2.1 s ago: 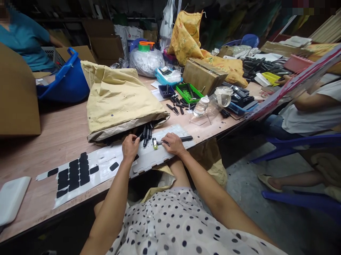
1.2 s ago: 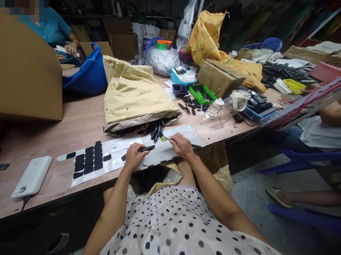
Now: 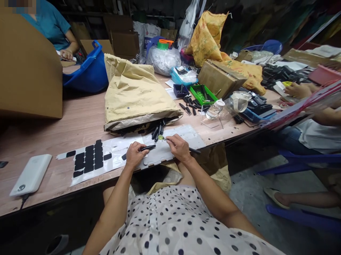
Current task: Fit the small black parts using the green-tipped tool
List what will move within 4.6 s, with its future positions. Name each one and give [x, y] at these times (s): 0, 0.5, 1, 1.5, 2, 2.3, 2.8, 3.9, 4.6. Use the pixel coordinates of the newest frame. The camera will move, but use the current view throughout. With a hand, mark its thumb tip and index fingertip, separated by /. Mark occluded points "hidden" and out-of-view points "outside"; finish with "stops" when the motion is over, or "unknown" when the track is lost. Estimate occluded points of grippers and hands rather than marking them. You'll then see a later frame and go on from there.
small green-tipped mallet with black handle: [179, 145] [186, 140] [185, 140] [185, 140] [185, 140] [186, 141] [178, 145] [181, 144] [185, 140]
slim black plastic part: [147, 147] [147, 147] [157, 176] hidden hidden hidden hidden hidden hidden
slim black plastic part: hidden hidden hidden hidden [153, 133] [147, 148] [147, 149] [148, 149] [148, 151]
left hand: [146, 150]/[146, 148] [146, 149]/[146, 148] [154, 176]/[155, 177] [156, 166]/[158, 166] [152, 136]/[151, 136] [145, 149]/[146, 147] [147, 150]/[146, 148] [147, 151]/[147, 148] [149, 153]/[149, 152]
right hand: [168, 141]/[163, 138] [175, 139]/[172, 138] [174, 139]/[172, 138] [174, 139]/[172, 138] [173, 139]/[171, 138] [174, 139]/[173, 138] [168, 141]/[165, 141] [169, 139]/[165, 137] [174, 138]/[171, 137]

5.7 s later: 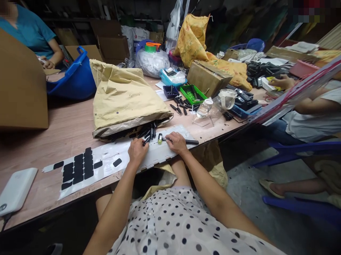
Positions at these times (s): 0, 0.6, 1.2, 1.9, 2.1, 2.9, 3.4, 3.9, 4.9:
small green-tipped mallet with black handle: [177, 141] [174, 144] [161, 151] [178, 141] [176, 142] [175, 142] [174, 142] [176, 142] [162, 149]
slim black plastic part: [147, 140] [142, 149] [141, 149] [142, 149] [141, 149] hidden hidden hidden hidden
slim black plastic part: hidden hidden hidden hidden hidden hidden [150, 133] [138, 149] [140, 149]
left hand: [146, 143]/[145, 144] [139, 151]/[140, 149] [139, 151]/[140, 149] [140, 152]/[140, 149] [139, 150]/[139, 149] [149, 179]/[150, 178] [151, 135]/[150, 135] [138, 151]/[139, 149] [141, 151]/[141, 148]
right hand: [166, 140]/[164, 139] [162, 142]/[159, 141] [148, 147]/[144, 147] [166, 141]/[163, 141] [165, 143]/[162, 142] [164, 143]/[162, 142] [164, 143]/[161, 142] [164, 143]/[162, 142] [148, 147]/[145, 147]

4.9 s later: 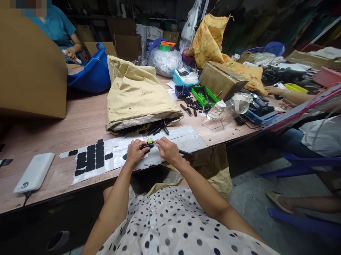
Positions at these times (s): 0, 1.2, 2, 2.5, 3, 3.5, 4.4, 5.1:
small green-tipped mallet with black handle: [169, 147] [177, 143] [176, 144] [177, 144] [175, 146] [168, 150] [179, 145] [178, 144]
slim black plastic part: [147, 146] [154, 164] hidden hidden hidden hidden hidden hidden
slim black plastic part: hidden hidden [151, 132] [143, 143] [145, 147] [145, 147] [145, 147] hidden
left hand: [147, 147]/[147, 145] [153, 165]/[154, 163] [150, 135]/[151, 134] [143, 144]/[144, 143] [146, 148]/[146, 146] [147, 147]/[148, 145] [146, 147]/[146, 146] [147, 181]/[149, 180]
right hand: [155, 145]/[152, 144] [165, 143]/[163, 142] [165, 144]/[162, 142] [165, 144]/[163, 142] [162, 144]/[159, 143] [155, 146]/[152, 145] [167, 145]/[165, 144] [166, 145]/[164, 144]

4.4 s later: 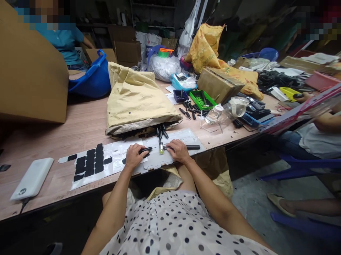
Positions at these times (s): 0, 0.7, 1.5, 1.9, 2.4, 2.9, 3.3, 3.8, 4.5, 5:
small green-tipped mallet with black handle: [179, 148] [178, 148] [178, 148] [178, 149] [170, 151] [169, 152] [173, 150] stops
slim black plastic part: hidden hidden [150, 137] [145, 151] [145, 152] [146, 151] [146, 151] [145, 151] hidden hidden
left hand: [146, 150]/[146, 149] [147, 185]/[149, 184] [150, 139]/[149, 137] [145, 152]/[145, 150] [146, 152]/[147, 151] [146, 152]/[147, 151] [146, 153]/[147, 151] [146, 151]/[146, 151] [147, 188]/[148, 187] [155, 133]/[154, 138]
right hand: [167, 148]/[165, 147] [166, 148]/[164, 147] [165, 149]/[163, 147] [167, 148]/[164, 147] [156, 148]/[152, 146] [155, 150]/[152, 148] [160, 146]/[157, 145] [162, 148]/[159, 147] stops

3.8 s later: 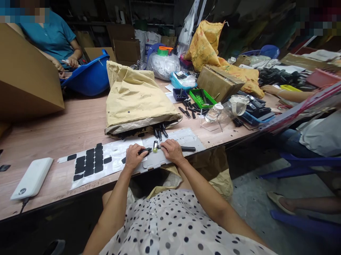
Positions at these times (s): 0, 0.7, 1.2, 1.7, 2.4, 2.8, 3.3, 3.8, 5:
small green-tipped mallet with black handle: [174, 148] [174, 148] [172, 148] [173, 148] [173, 148] [174, 149] [165, 154] [171, 151] [174, 148]
slim black plastic part: hidden hidden hidden [146, 141] [143, 148] [143, 151] [142, 151] [144, 150] hidden
left hand: [146, 150]/[145, 150] [147, 188]/[148, 186] [154, 132]/[154, 137] [147, 144]/[145, 144] [146, 148]/[143, 146] [145, 152]/[144, 150] [145, 151]/[145, 149] [145, 151]/[145, 150] [149, 183]/[149, 183]
right hand: [161, 147]/[159, 146] [161, 148]/[159, 146] [161, 148]/[158, 146] [161, 148]/[158, 146] [162, 148]/[158, 146] [161, 148]/[157, 146] [153, 151]/[147, 148] [160, 147]/[154, 144] [163, 150]/[160, 148]

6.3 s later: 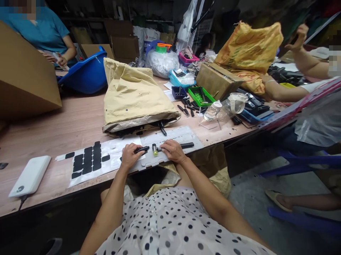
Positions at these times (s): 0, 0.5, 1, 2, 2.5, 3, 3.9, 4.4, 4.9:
small green-tipped mallet with black handle: [173, 148] [165, 149] [168, 150] [173, 145] [173, 145] [172, 146] [174, 146] [172, 146] [164, 150]
slim black plastic part: [141, 149] [143, 149] [142, 150] [146, 158] hidden hidden hidden hidden hidden
slim black plastic part: [163, 130] [163, 130] [163, 130] [163, 130] [163, 130] [164, 131] [141, 148] stops
left hand: [142, 151]/[143, 149] [144, 151]/[144, 149] [144, 150]/[144, 149] [147, 160]/[147, 159] [150, 179]/[153, 178] [162, 136]/[165, 135] [143, 150]/[142, 147] [145, 149]/[144, 148] [145, 150]/[145, 149]
right hand: [162, 149]/[158, 148] [153, 147]/[147, 145] [156, 147]/[149, 146] [162, 144]/[158, 143] [162, 145]/[158, 143] [163, 147]/[159, 146] [164, 146]/[159, 145] [162, 145]/[156, 143] [153, 148]/[145, 146]

